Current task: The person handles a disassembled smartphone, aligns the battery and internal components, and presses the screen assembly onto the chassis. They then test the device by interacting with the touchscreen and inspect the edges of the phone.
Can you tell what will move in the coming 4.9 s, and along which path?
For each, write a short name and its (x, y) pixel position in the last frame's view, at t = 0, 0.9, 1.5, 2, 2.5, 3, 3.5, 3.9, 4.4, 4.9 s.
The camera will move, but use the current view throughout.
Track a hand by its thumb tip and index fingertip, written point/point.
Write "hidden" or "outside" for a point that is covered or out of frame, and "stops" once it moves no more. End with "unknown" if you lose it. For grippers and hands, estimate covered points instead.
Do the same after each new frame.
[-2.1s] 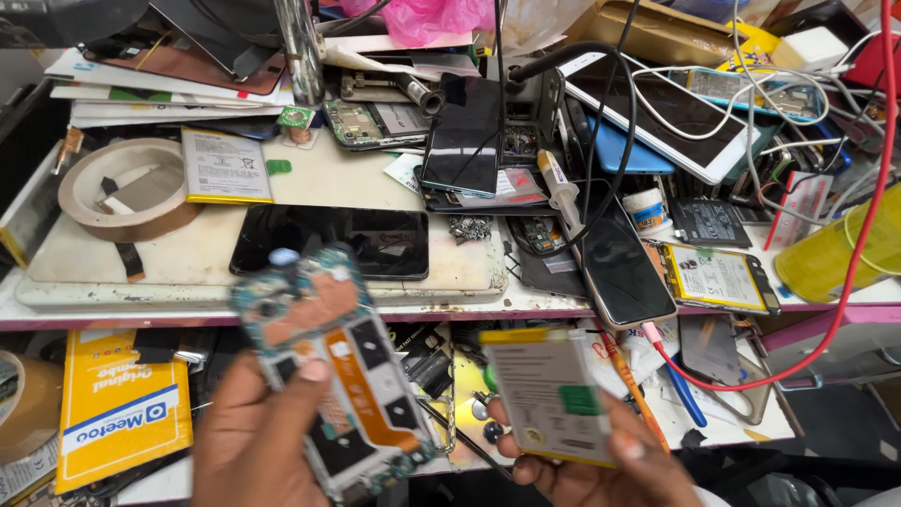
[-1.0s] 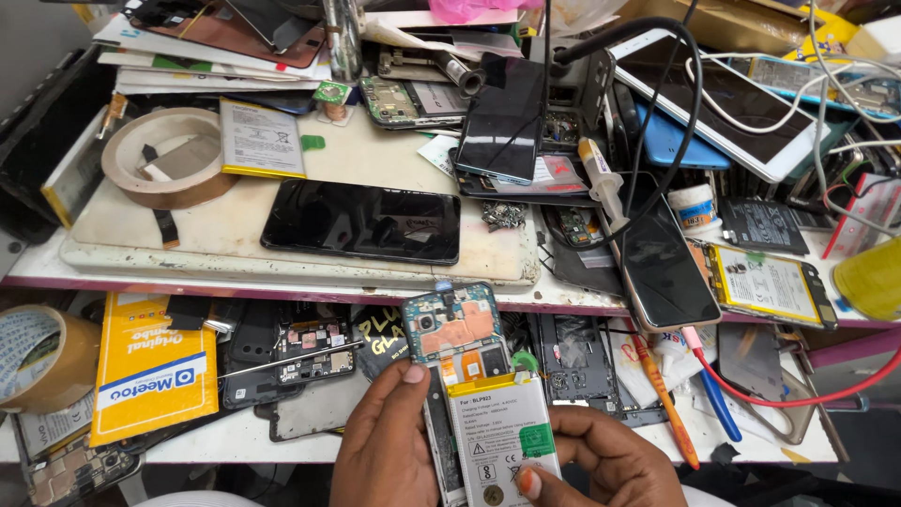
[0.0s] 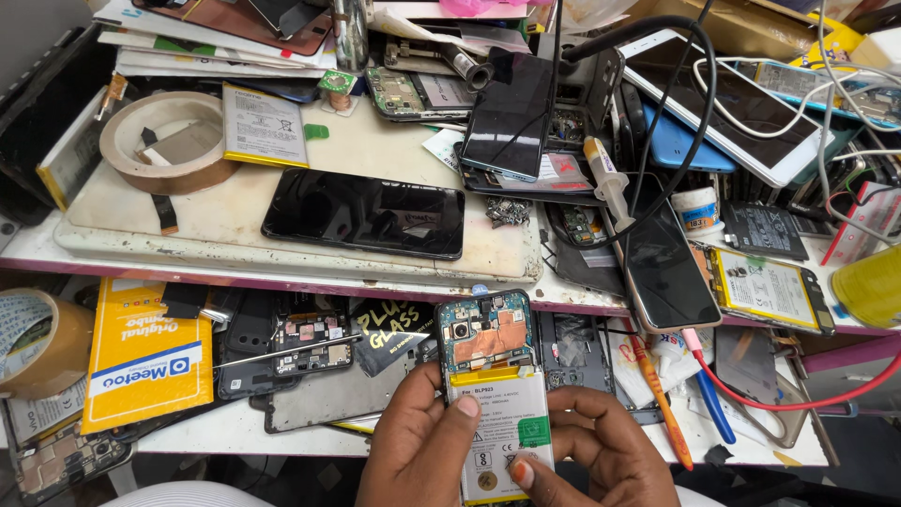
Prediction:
opened realme smartphone: (496, 408) (486, 406) (472, 402) (473, 404) (479, 404) (483, 411) (517, 437) (529, 445) (535, 445) (544, 443)
silver and yellow battery with green tab: (501, 435) (494, 429) (481, 425) (482, 423) (486, 425) (486, 435) (520, 463) (534, 475) (540, 477) (544, 476)
left hand: (468, 398)/(485, 363) (456, 394)/(473, 361) (443, 384)/(457, 350) (439, 384)/(455, 351) (452, 386)/(469, 357) (466, 393)/(482, 361) (506, 428)/(520, 388) (523, 443)/(529, 413) (531, 445)/(531, 406) (538, 449)/(533, 418)
right hand: (524, 464)/(542, 400) (523, 466)/(546, 403) (502, 486)/(527, 397) (510, 488)/(523, 391) (541, 464)/(543, 389) (525, 477)/(542, 401) (555, 451)/(564, 387) (565, 442)/(569, 390) (568, 439)/(572, 397) (586, 448)/(592, 414)

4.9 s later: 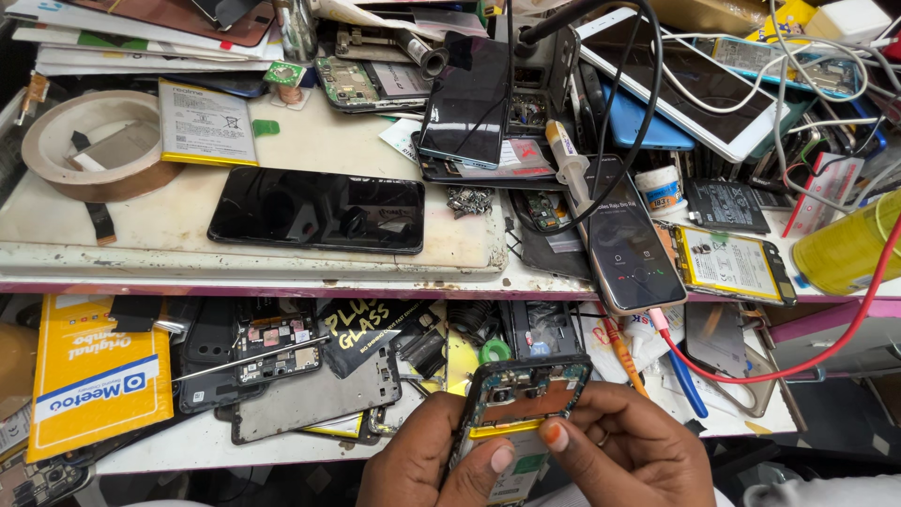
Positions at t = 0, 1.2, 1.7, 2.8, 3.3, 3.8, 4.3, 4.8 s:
opened realme smartphone: (515, 434) (532, 435) (535, 440) (540, 445) (532, 446) (506, 439) (502, 440) (499, 443)
left hand: (507, 441)/(504, 410) (507, 455)/(498, 415) (510, 459)/(506, 426) (516, 470)/(507, 429) (517, 460)/(499, 402) (500, 434)/(502, 393) (488, 435)/(499, 395) (481, 441)/(493, 381)
right hand: (558, 435)/(563, 400) (571, 444)/(573, 393) (570, 448)/(567, 402) (577, 451)/(579, 419) (569, 439)/(572, 413) (544, 428)/(540, 404) (542, 442)/(542, 412) (537, 442)/(541, 421)

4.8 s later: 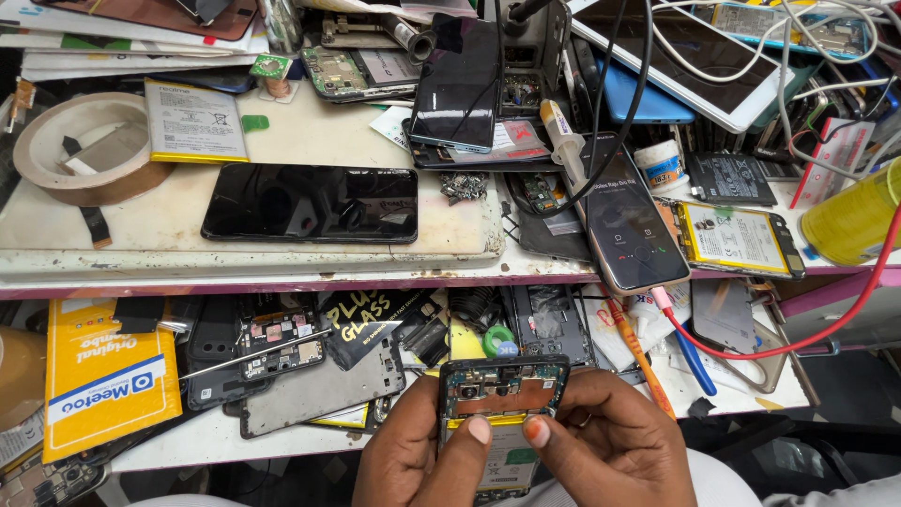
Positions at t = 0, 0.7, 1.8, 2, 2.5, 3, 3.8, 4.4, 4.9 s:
opened realme smartphone: (498, 430) (500, 430) (497, 432) (491, 433) (484, 432) (476, 429) (506, 417) (452, 487) (425, 498)
silver and yellow battery with green tab: (501, 453) (504, 455) (476, 456) (469, 455) (463, 454) (458, 450) (535, 449) hidden hidden
left hand: (480, 428)/(491, 368) (483, 429)/(490, 368) (506, 433)/(485, 362) (494, 428)/(486, 374) (496, 428)/(486, 371) (495, 425)/(488, 381) (414, 417)/(450, 362) (471, 473)/(502, 389) (458, 488)/(502, 432)
right hand: (538, 428)/(540, 406) (537, 428)/(543, 410) (537, 429)/(542, 414) (533, 433)/(535, 414) (526, 438)/(522, 406) (522, 442)/(518, 401) (565, 418)/(526, 391) (548, 474)/(484, 431) (529, 484)/(475, 458)

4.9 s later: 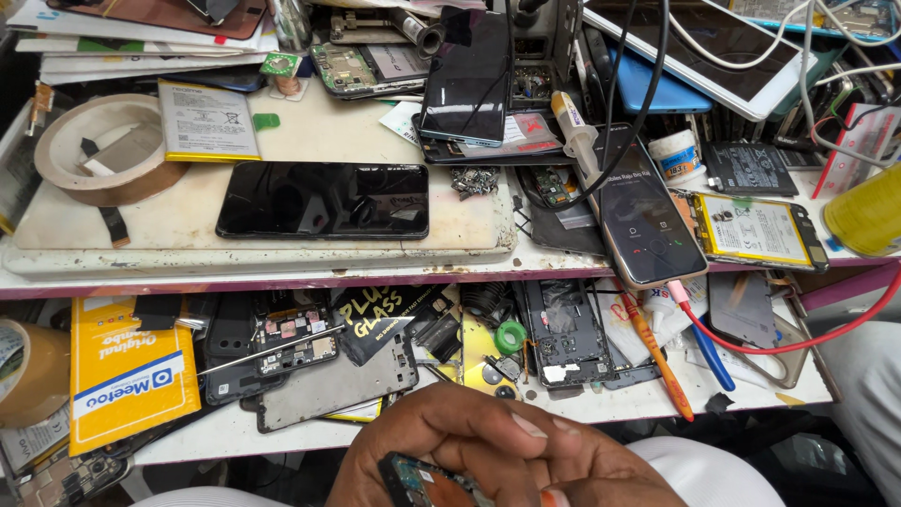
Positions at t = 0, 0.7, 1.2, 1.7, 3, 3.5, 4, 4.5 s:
opened realme smartphone: (434, 489) (433, 456) (492, 447) stops
left hand: (465, 479)/(511, 424) (463, 486)/(465, 378) (510, 441)/(490, 367) (508, 432)/(486, 370) (508, 436)/(484, 376) (511, 434)/(484, 377) (509, 436)/(482, 375) (505, 426)/(476, 371)
right hand: (540, 477)/(485, 451) (524, 471)/(495, 458) (577, 477)/(546, 460) (566, 472)/(544, 459) (565, 481)/(546, 467) (563, 480)/(546, 467) (564, 482)/(547, 469) (558, 480)/(541, 464)

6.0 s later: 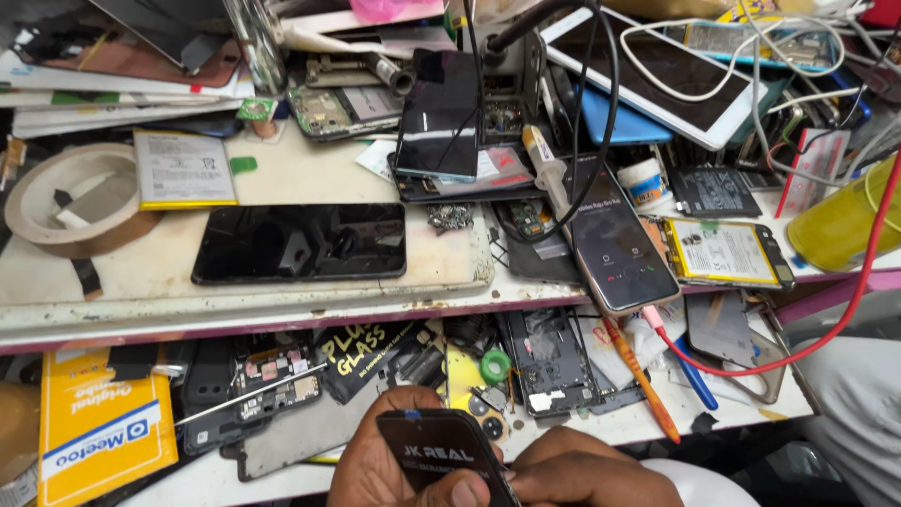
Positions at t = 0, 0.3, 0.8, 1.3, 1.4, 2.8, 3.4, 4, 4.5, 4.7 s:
right hand: outside/(522, 485) (529, 497)/(519, 478) (534, 501)/(520, 483) (534, 489)/(517, 474) stops

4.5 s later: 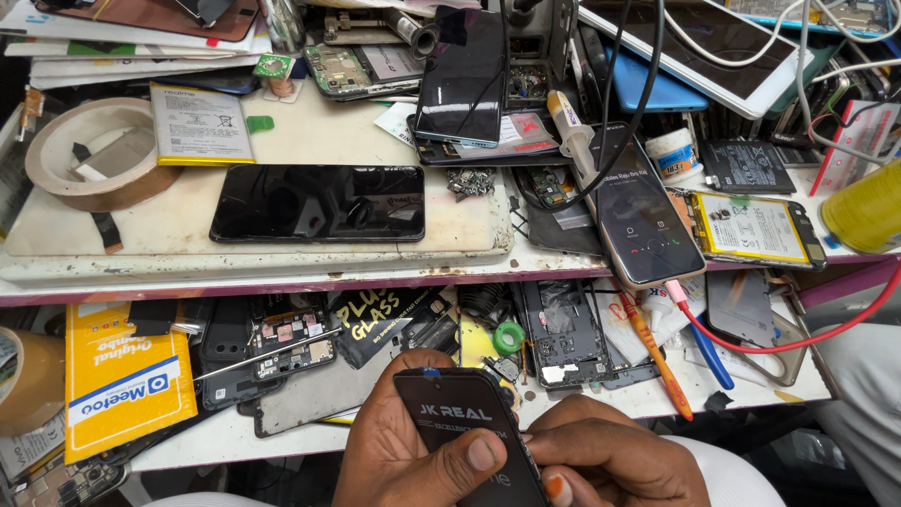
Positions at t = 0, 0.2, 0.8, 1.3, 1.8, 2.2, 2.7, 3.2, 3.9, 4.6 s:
opened realme smartphone: (473, 445) (473, 445) (454, 431) (469, 406) (502, 371) (489, 365) (493, 370) (495, 370) (484, 380) (485, 382)
left hand: (486, 424)/(459, 375) (487, 422)/(460, 373) (452, 393)/(433, 353) (440, 382)/(440, 327) (425, 378)/(503, 344) (421, 378)/(455, 343) (437, 365)/(477, 349) (433, 366)/(475, 349) (429, 365)/(465, 350) (435, 368)/(467, 351)
right hand: (549, 468)/(532, 451) (550, 471)/(534, 453) (516, 486)/(497, 434) (521, 458)/(510, 426) (541, 429)/(529, 384) (588, 395)/(588, 341) (618, 258)/(748, 147) (622, 271)/(745, 161) (662, 255)/(728, 204) (656, 256)/(720, 208)

